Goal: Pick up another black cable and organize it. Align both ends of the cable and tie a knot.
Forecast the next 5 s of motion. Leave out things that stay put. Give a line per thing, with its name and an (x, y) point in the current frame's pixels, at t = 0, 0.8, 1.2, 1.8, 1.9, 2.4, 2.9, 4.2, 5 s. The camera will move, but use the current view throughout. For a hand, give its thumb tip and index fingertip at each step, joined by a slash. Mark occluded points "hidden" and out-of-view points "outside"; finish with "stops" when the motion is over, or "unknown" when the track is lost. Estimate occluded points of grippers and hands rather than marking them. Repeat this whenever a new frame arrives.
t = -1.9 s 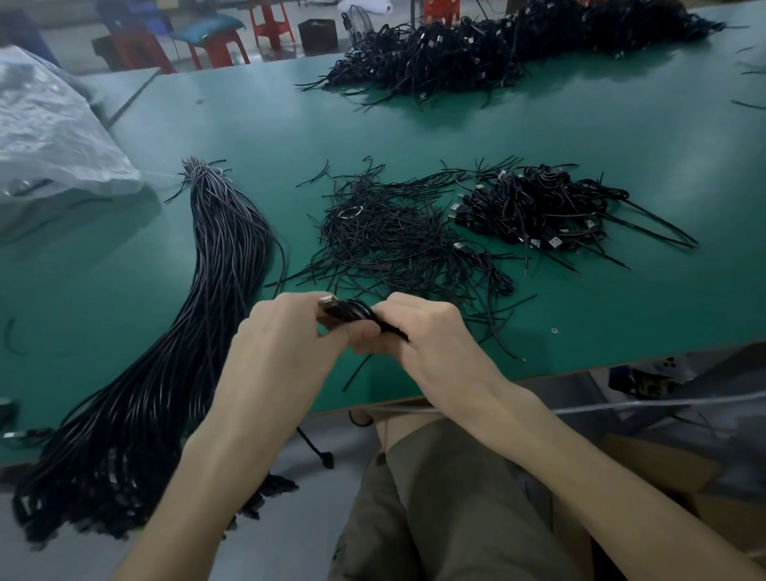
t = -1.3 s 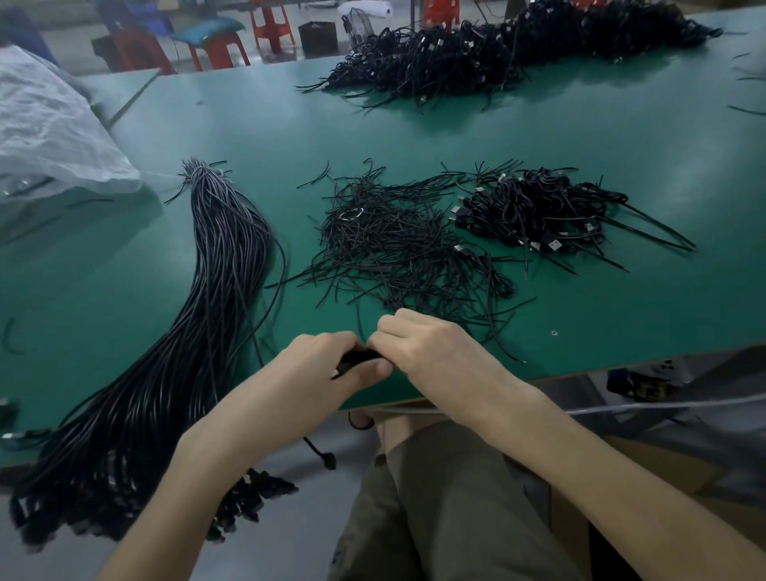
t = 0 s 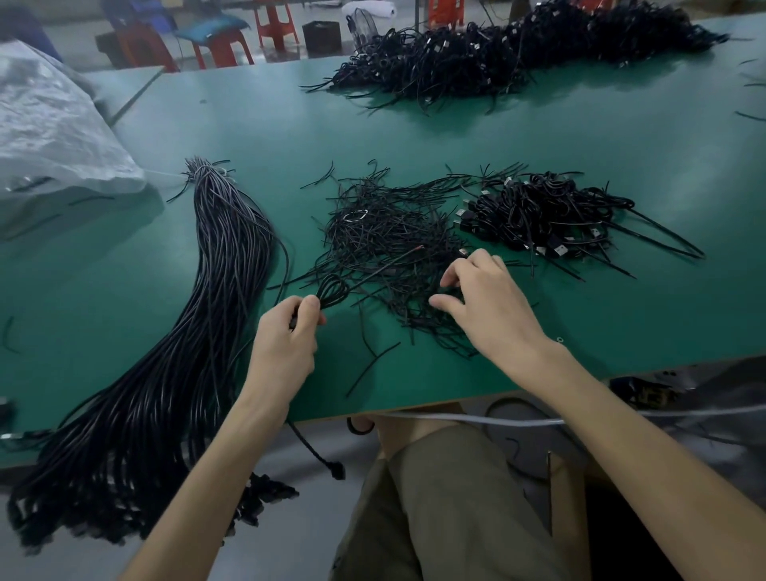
black USB cable: (318, 302) (319, 298) (360, 292) (370, 303) (374, 305) (377, 324) (369, 310) (400, 292) (379, 321)
black twist tie: hidden (435, 258) (372, 359) (375, 361) (375, 361) (377, 358) (379, 355) (404, 304) (388, 312)
left hand: (309, 298)/(320, 325) (309, 298)/(322, 325) (351, 294)/(353, 326) (356, 292)/(359, 343) (359, 295)/(354, 346) (365, 309)/(370, 359) (355, 297)/(351, 356) (380, 291)/(378, 289) (379, 280)/(348, 338)
right hand: (432, 295)/(446, 284) (435, 256)/(440, 258) (362, 302)/(374, 309) (366, 316)/(390, 316) (364, 323)/(377, 312) (357, 348)/(356, 332) (378, 316)/(390, 331) (410, 299)/(413, 315) (401, 296)/(407, 318)

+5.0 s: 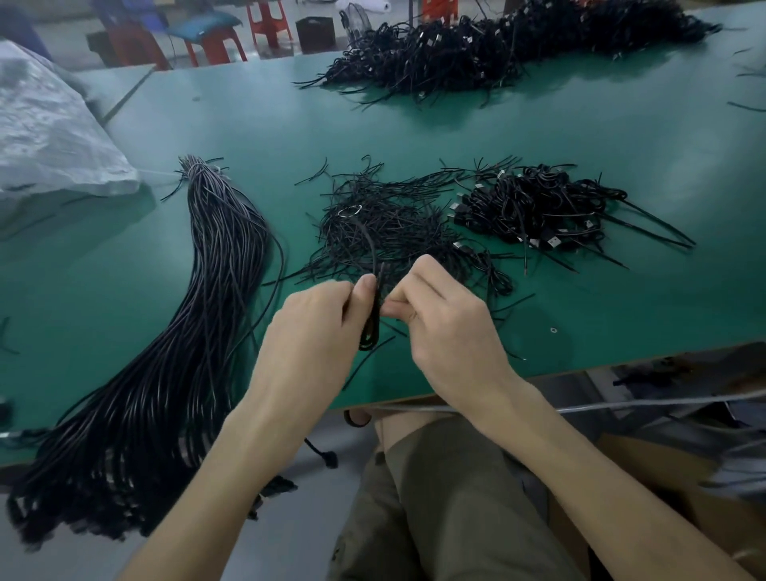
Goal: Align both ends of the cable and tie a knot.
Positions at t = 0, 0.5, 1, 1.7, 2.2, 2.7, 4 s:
black USB cable: (372, 314) (370, 323) (389, 312) (365, 267) (518, 199) hidden hidden
black USB cable: (255, 343) (255, 343) (255, 343) (255, 343) (255, 343) (302, 345) (332, 301)
left hand: (372, 273)/(342, 332) (390, 304)/(369, 323) (342, 334)/(405, 284) (376, 264)/(370, 290) (271, 304)/(233, 311) (336, 271)/(330, 298) (200, 209)/(235, 229)
right hand: (394, 289)/(400, 311) (397, 302)/(397, 315) (409, 294)/(412, 309) (374, 290)/(379, 287) (496, 222)/(519, 190) (379, 293)/(360, 230) (478, 371)/(424, 347)

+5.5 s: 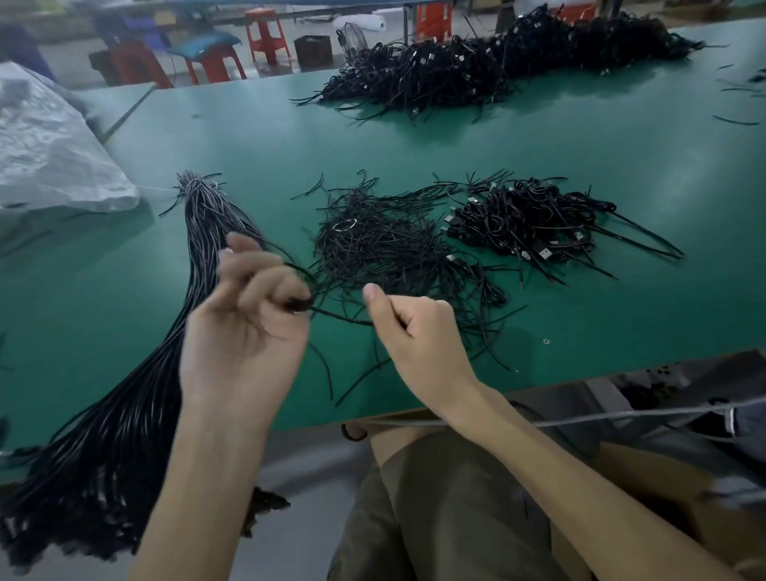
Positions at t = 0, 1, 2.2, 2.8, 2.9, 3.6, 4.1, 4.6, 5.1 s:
black USB cable: (314, 309) (318, 305) (340, 347) (360, 335) (359, 325) (307, 225) (319, 227) (321, 227) (333, 238)
black twist tie: hidden hidden hidden hidden hidden hidden hidden (383, 238) (367, 233)
left hand: (254, 252)/(251, 237) (303, 273)/(320, 276) (364, 360)/(357, 355) (360, 316)/(340, 353) (364, 304)/(349, 340) (297, 228)/(310, 248) (310, 231)/(321, 256) (309, 231)/(322, 256) (327, 237)/(332, 264)
right hand: (373, 288)/(410, 345) (337, 318)/(368, 338) (385, 363)/(358, 357) (387, 334)/(366, 330) (383, 313)/(366, 311) (360, 268)/(374, 251) (364, 258)/(369, 256) (384, 235)/(386, 243) (374, 228)/(377, 232)

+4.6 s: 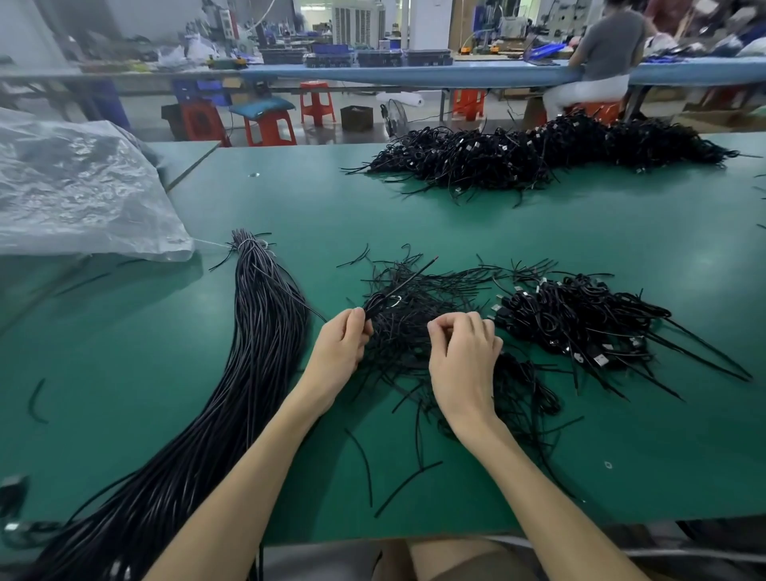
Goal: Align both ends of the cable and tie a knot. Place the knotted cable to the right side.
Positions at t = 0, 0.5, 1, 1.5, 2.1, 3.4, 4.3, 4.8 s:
black USB cable: (371, 308) (382, 320) (386, 318) (401, 347) (401, 344) (396, 343) (402, 341) (395, 341)
black twist tie: (432, 325) (420, 323) (396, 338) hidden hidden hidden hidden hidden
left hand: (359, 310)/(368, 337) (376, 318)/(378, 346) (376, 313)/(374, 343) (400, 334)/(387, 366) (398, 334)/(372, 360) (390, 332)/(370, 358) (396, 332)/(391, 357) (391, 324)/(389, 356)
right hand: (433, 322)/(434, 330) (428, 320)/(430, 323) (402, 336)/(406, 338) (415, 323)/(417, 300) (380, 352)/(392, 314) (377, 355)/(397, 358) (386, 347)/(391, 334) (393, 351)/(396, 344)

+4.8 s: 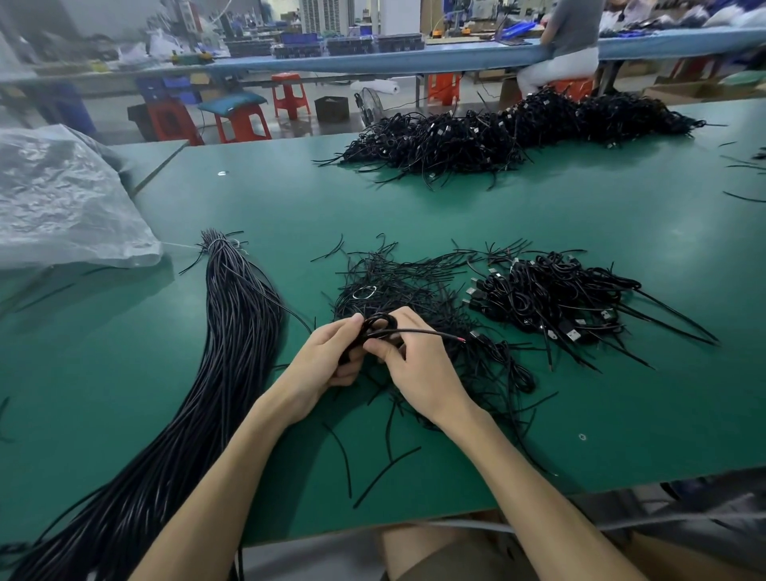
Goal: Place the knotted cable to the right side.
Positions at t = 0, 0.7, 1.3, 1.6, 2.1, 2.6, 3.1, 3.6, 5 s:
black USB cable: (369, 331) (368, 330) (351, 329) (365, 334) (363, 332) (362, 328) (364, 331) (364, 334) (376, 325)
left hand: (363, 314)/(363, 346) (363, 316)/(357, 344) (354, 310)/(349, 338) (363, 317)/(363, 347) (362, 317)/(358, 347) (358, 313)/(361, 342) (360, 315)/(362, 344) (361, 315)/(355, 348) (362, 323)/(371, 342)
right hand: (367, 341)/(370, 334) (375, 334)/(376, 344) (368, 331)/(374, 340) (394, 340)/(385, 347) (392, 335)/(377, 340) (387, 326)/(375, 325) (367, 339)/(374, 329) (361, 340)/(372, 332) (386, 326)/(394, 342)

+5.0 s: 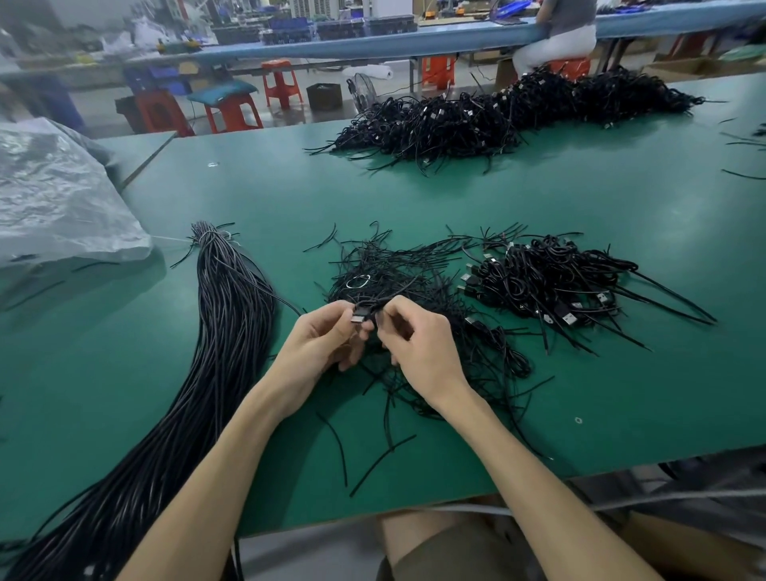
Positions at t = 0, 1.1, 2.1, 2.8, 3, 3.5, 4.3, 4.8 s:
black USB cable: (369, 314) (365, 308) (360, 318) (351, 333) (348, 333) (352, 296) (527, 246) (553, 263)
black USB cable: hidden hidden hidden hidden hidden (283, 421) (283, 421) (306, 348)
left hand: (354, 312)/(364, 331) (353, 306)/(354, 315) (355, 327)/(371, 305) (358, 314)/(362, 333) (356, 313)/(360, 332) (350, 303)/(349, 309) (299, 343)/(272, 347) (303, 360)/(282, 381)
right hand: (379, 315)/(388, 331) (369, 321)/(374, 333) (377, 317)/(378, 326) (373, 316)/(378, 331) (370, 317)/(375, 329) (372, 298)/(373, 295) (533, 258)/(538, 266) (543, 270)/(556, 250)

